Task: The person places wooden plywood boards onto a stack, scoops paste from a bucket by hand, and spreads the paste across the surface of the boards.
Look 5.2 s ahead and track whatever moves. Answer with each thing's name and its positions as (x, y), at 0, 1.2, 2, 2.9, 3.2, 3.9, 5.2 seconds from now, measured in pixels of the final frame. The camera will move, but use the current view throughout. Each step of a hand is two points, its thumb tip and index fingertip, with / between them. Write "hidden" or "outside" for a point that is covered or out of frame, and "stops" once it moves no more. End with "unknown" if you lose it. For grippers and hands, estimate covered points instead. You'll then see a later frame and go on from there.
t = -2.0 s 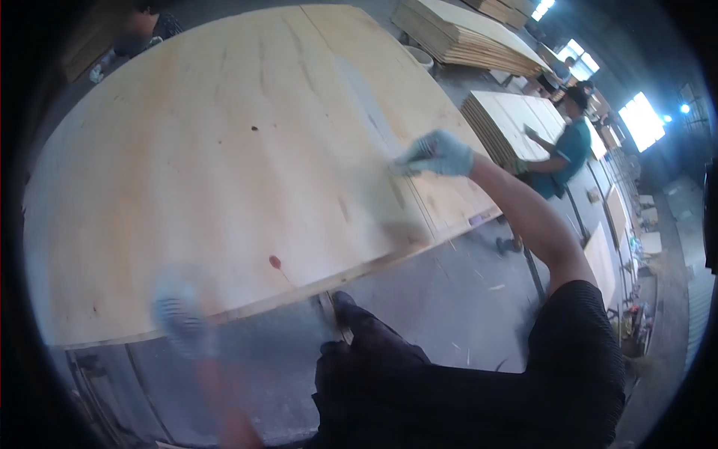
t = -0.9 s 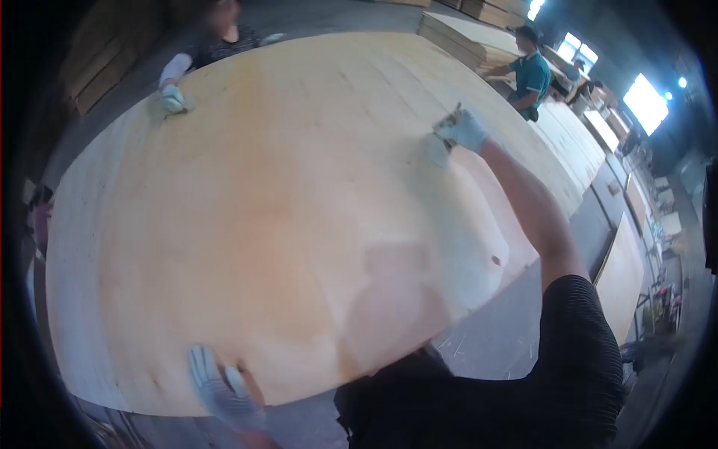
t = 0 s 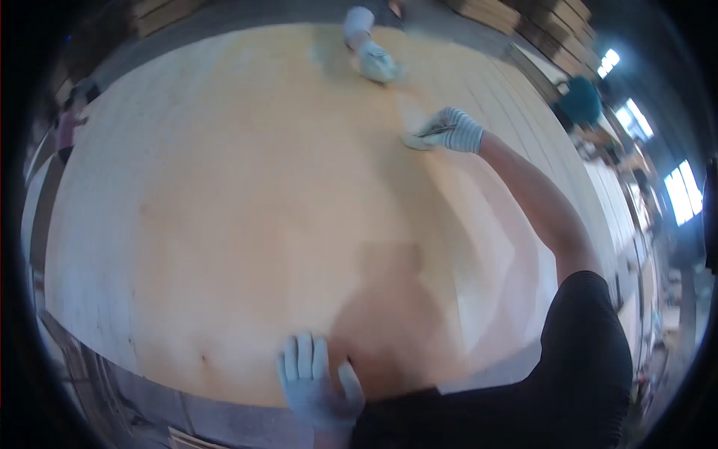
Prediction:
putty scraper with paste: (420, 137) (310, 357) (96, 235) (93, 250) (95, 259) (68, 279) (45, 253)
left hand: (339, 362)/(323, 340) (167, 431)/(172, 421) (68, 295)/(69, 283) (75, 281)/(76, 269) (73, 286)/(69, 273) (43, 276)/(42, 267) (41, 278)/(40, 264)
right hand: (424, 140)/(420, 134) (321, 373)/(317, 358) (91, 234)/(98, 217) (94, 247)/(93, 238) (93, 260)/(98, 255) (66, 279)/(69, 273) (45, 252)/(45, 247)

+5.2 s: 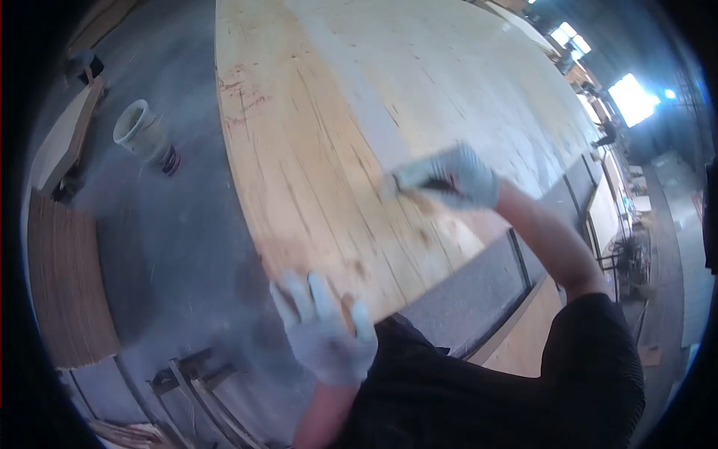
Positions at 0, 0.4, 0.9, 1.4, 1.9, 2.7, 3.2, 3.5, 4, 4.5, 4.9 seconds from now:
putty scraper with paste: (399, 184) (448, 265) (345, 272) (130, 178) (167, 42) outside outside outside outside stops
left hand: (349, 295)/(305, 266) (362, 332)/(317, 300) (296, 369)/(279, 320) (139, 212)/(147, 202) (130, 165)/(133, 168) (164, 25)/(163, 33) (174, 5)/(172, 10) outside outside outside outside
right hand: (410, 177)/(402, 167) (444, 270)/(440, 258) (363, 279)/(349, 255) (128, 175)/(141, 164) (172, 36)/(172, 38) outside outside outside outside outside outside

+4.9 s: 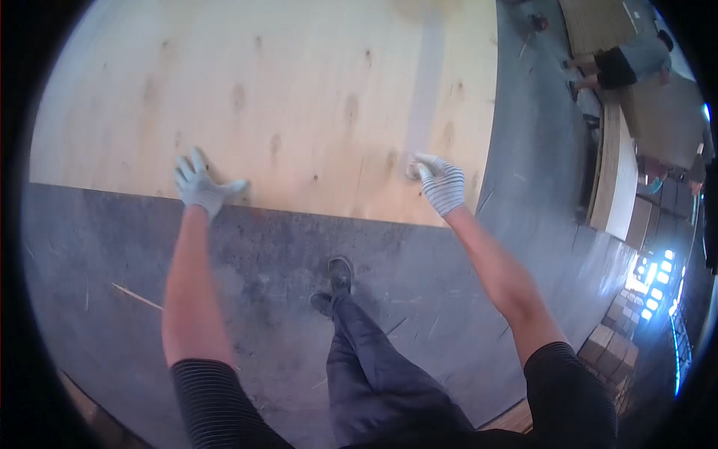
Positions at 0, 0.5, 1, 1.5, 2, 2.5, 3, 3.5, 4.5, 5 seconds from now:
putty scraper with paste: (415, 168) (393, 166) (184, 174) outside (121, 173) (124, 158) (57, 150) (89, 41) (50, 184) hidden
left hand: (244, 186)/(195, 149) (244, 191)/(193, 151) (134, 130)/(117, 117) (104, 127)/(80, 126) (105, 121)/(83, 121) (71, 166)/(57, 157) (61, 142)/(51, 135) (57, 139)/(47, 138) (37, 220)/(37, 215) unknown
right hand: (416, 180)/(410, 167) (394, 169)/(393, 161) (181, 174)/(185, 159) outside (124, 179)/(119, 166) (123, 163)/(125, 154) (57, 151)/(59, 144) (86, 45)/(89, 42) (50, 187)/(50, 177) unknown

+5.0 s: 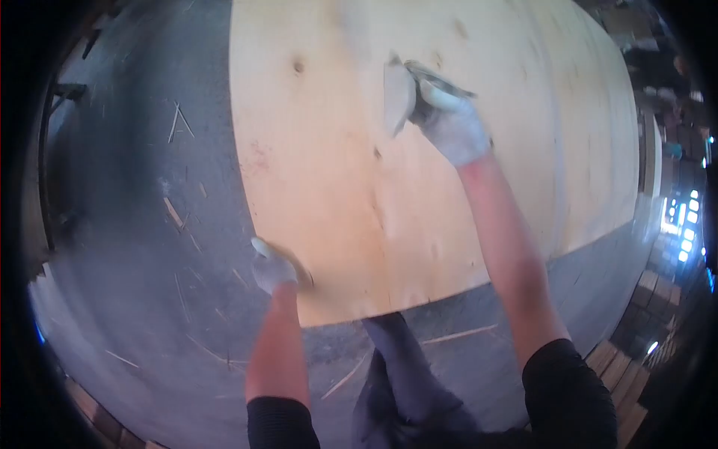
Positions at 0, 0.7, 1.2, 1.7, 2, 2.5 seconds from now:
putty scraper with paste: (406, 94) (340, 334) (286, 308) (133, 398) hidden hidden
left hand: (258, 240)/(273, 248) (248, 276)/(255, 262) (215, 416)/(225, 418) (86, 363)/(127, 372) unknown
right hand: (415, 98)/(409, 85) (347, 340)/(337, 331) (284, 307)/(278, 295) (148, 419)/(143, 401) unknown

